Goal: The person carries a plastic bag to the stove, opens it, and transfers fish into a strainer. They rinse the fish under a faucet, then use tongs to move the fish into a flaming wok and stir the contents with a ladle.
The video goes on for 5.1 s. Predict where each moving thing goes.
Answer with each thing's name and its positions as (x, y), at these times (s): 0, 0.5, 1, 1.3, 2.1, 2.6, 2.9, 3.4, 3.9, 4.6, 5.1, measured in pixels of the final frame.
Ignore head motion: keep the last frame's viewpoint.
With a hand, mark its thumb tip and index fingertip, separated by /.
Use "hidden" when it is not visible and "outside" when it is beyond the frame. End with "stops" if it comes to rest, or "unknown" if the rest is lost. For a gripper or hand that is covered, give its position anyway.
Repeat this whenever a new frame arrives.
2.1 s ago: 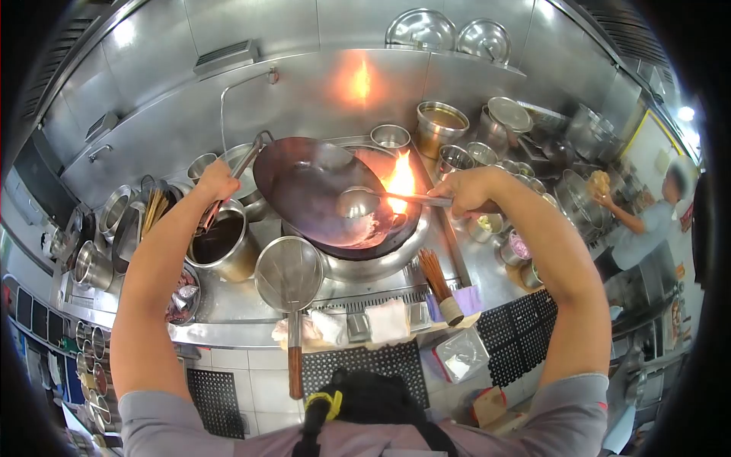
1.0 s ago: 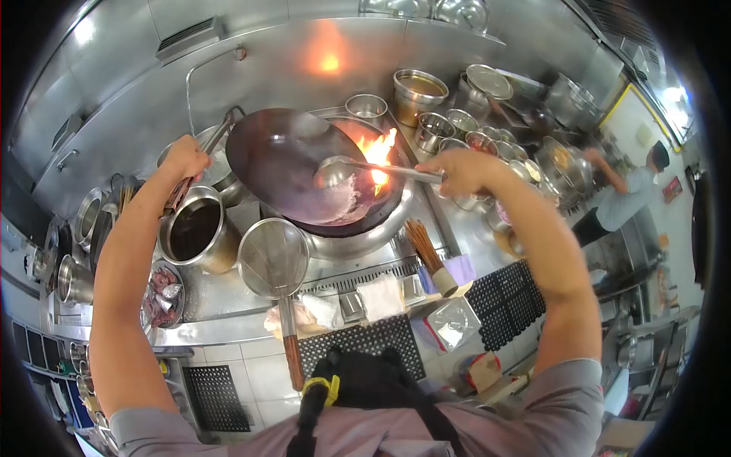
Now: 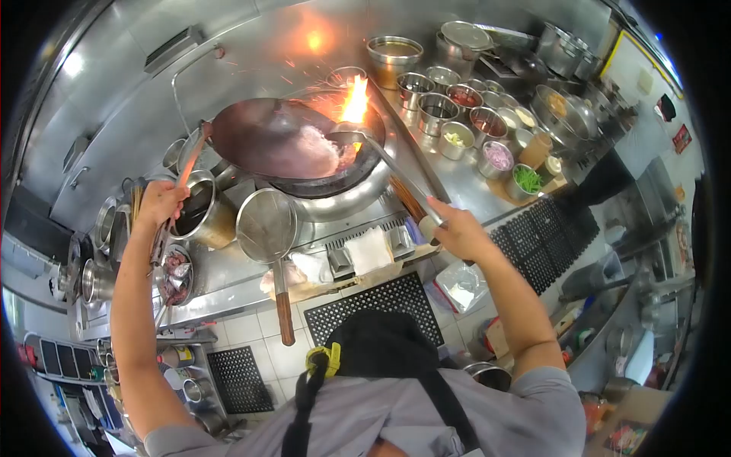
long steel ladle with wooden handle: (394, 169) (371, 143) (362, 137) (365, 152) (353, 139) (343, 150) (345, 152) (342, 148) (341, 151) (355, 148) (446, 190)
long metal tongs: (180, 185) (202, 221) (188, 197) (186, 193) (187, 148) (188, 133) (189, 132) (185, 120) (185, 123) (186, 136) (164, 204)
left hand: (187, 189)/(184, 199) (208, 228)/(206, 240) (196, 193)/(195, 204) (193, 199)/(193, 208) (196, 144)/(191, 156) (196, 133)/(189, 143) (196, 131)/(189, 141) (192, 125)/(184, 137) (193, 124)/(184, 135) (194, 139)/(187, 150) (168, 209)/(177, 212)
right hand: (438, 228)/(432, 195) (392, 189)/(390, 160) (385, 189)/(381, 157) (391, 181)/(382, 161) (385, 163)/(368, 141) (375, 174)/(362, 157) (372, 173)/(361, 157) (374, 168)/(357, 155) (374, 168)/(353, 154) (391, 177)/(376, 154) (464, 263)/(472, 236)

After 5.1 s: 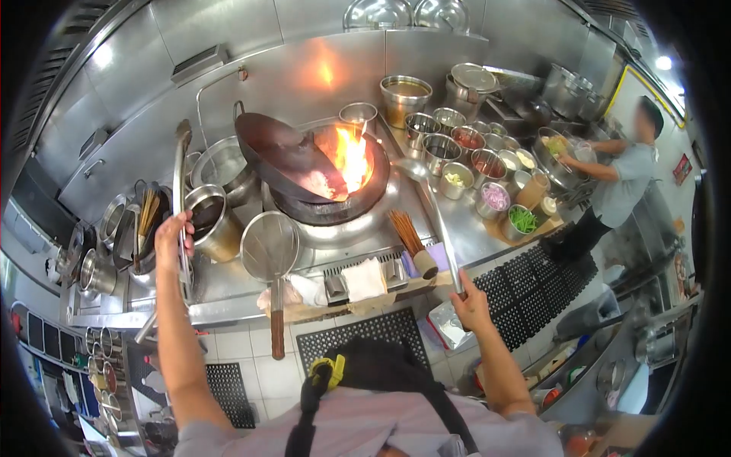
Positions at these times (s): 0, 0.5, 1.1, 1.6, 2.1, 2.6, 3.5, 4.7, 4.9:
long steel ladle with wooden handle: (441, 226) (440, 254) (443, 264) stops
long metal tongs: (180, 208) (215, 306) (183, 337) (226, 395) (208, 368) (176, 327) (473, 305) hidden hidden
left hand: (184, 214)/(191, 217) (238, 310)/(241, 315) (210, 349)/(208, 349) (236, 404)/(236, 410) (217, 377)/(219, 383) (204, 343)/(207, 340) (260, 315)/(242, 304) (301, 408)/(294, 407) (293, 411)/(287, 409)
right hand: (453, 295)/(462, 270) (453, 303)/(459, 282) (398, 343)/(395, 331) (402, 373)/(406, 365) (361, 384)/(368, 381) (232, 370)/(230, 347) (476, 323)/(482, 325) (476, 357)/(470, 353) (459, 372)/(455, 369)

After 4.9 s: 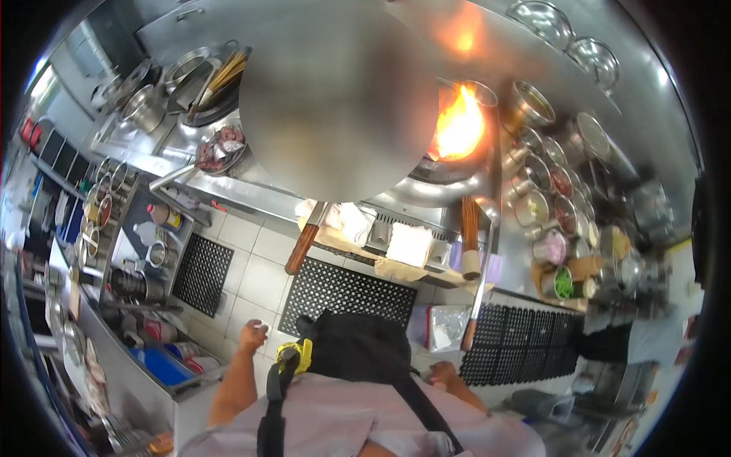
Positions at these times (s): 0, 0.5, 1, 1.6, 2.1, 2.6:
long metal tongs: hidden hidden hidden (471, 305) (495, 355) (398, 165)
left hand: (265, 327)/(260, 323) (247, 324)/(248, 322) (261, 339)/(255, 334) (268, 241)/(261, 232) (375, 249)/(384, 241) (419, 248)/(422, 212)
right hand: (426, 378)/(425, 372) (434, 382)/(435, 386) (489, 292)/(486, 290) (474, 297)/(474, 298) (483, 386)/(487, 391) (384, 310)/(404, 301)

